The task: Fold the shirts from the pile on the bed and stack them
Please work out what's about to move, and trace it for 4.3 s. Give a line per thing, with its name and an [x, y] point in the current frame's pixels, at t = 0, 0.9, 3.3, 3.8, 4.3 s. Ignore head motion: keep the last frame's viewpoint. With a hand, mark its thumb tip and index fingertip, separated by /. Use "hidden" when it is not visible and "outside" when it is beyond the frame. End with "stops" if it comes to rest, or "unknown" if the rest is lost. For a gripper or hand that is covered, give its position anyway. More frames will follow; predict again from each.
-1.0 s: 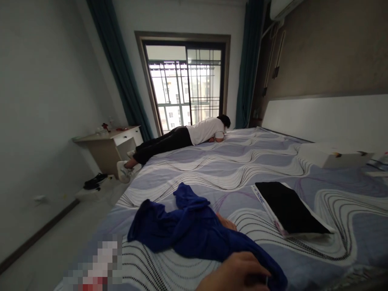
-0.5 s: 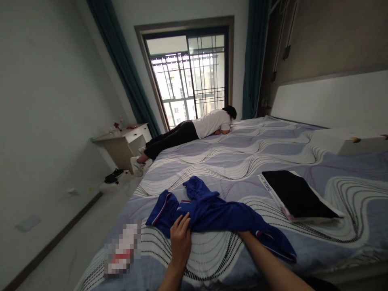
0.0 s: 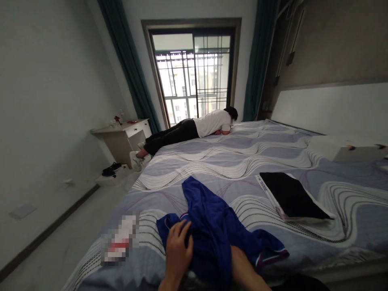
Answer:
blue polo shirt: [215, 230] [222, 224] [215, 261] [209, 264] [206, 240]
left hand: [192, 237]/[192, 225] [169, 221]/[170, 219] [181, 239]/[176, 231] unknown
right hand: [224, 255]/[216, 251] [255, 210]/[256, 201] [235, 211]/[234, 205] [244, 223]/[237, 220] [262, 192]/[251, 183]

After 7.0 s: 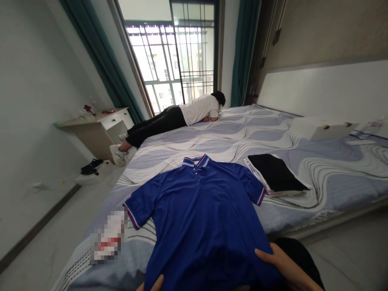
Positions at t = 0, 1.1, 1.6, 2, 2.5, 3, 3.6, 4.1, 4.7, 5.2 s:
blue polo shirt: [203, 222] [200, 220] [197, 209] [203, 212] [201, 212] [202, 212] [207, 206] [202, 203] [202, 203] [208, 203]
right hand: [255, 249]/[247, 250] [225, 224]/[222, 208] [193, 205]/[193, 191] [194, 205]/[193, 192] [194, 186]/[194, 186] [190, 190]/[194, 190] [191, 187]/[193, 187] [195, 171]/[198, 165] [199, 174]/[201, 167] [252, 180]/[254, 170]

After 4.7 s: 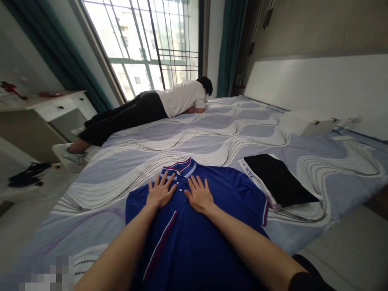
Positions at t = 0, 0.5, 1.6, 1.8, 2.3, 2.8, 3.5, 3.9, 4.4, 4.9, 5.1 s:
blue polo shirt: [191, 230] [199, 228] [192, 235] [193, 237] [190, 248] [194, 235] [190, 242] [193, 256] stops
right hand: [186, 191]/[189, 179] [253, 193]/[255, 179] [228, 223]/[223, 203] [234, 222]/[228, 209] [233, 218]/[227, 208] [209, 175]/[211, 168] [204, 206]/[204, 191] [201, 209]/[204, 191] unknown

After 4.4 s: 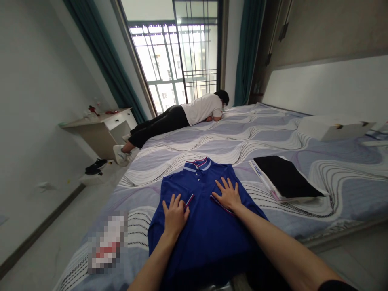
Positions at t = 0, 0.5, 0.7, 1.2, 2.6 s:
left hand: [187, 206]/[186, 204] [195, 211]/[194, 195] [191, 208]/[191, 194] [174, 186]/[169, 182] [177, 197]/[174, 189]

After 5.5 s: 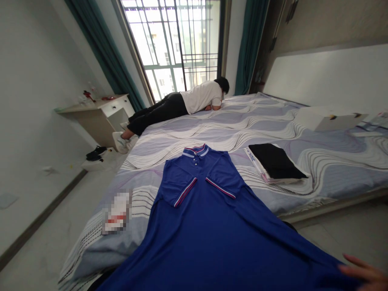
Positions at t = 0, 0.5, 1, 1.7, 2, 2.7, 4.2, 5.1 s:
blue polo shirt: hidden hidden [195, 206] [202, 191] [201, 193] [201, 202] stops

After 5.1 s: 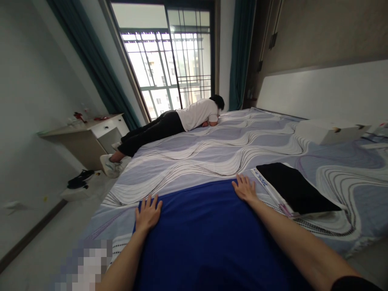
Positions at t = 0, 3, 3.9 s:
blue polo shirt: [206, 236] [203, 244] [202, 229]
right hand: [234, 182]/[238, 176] [322, 254]/[309, 247] [255, 192]/[254, 192]

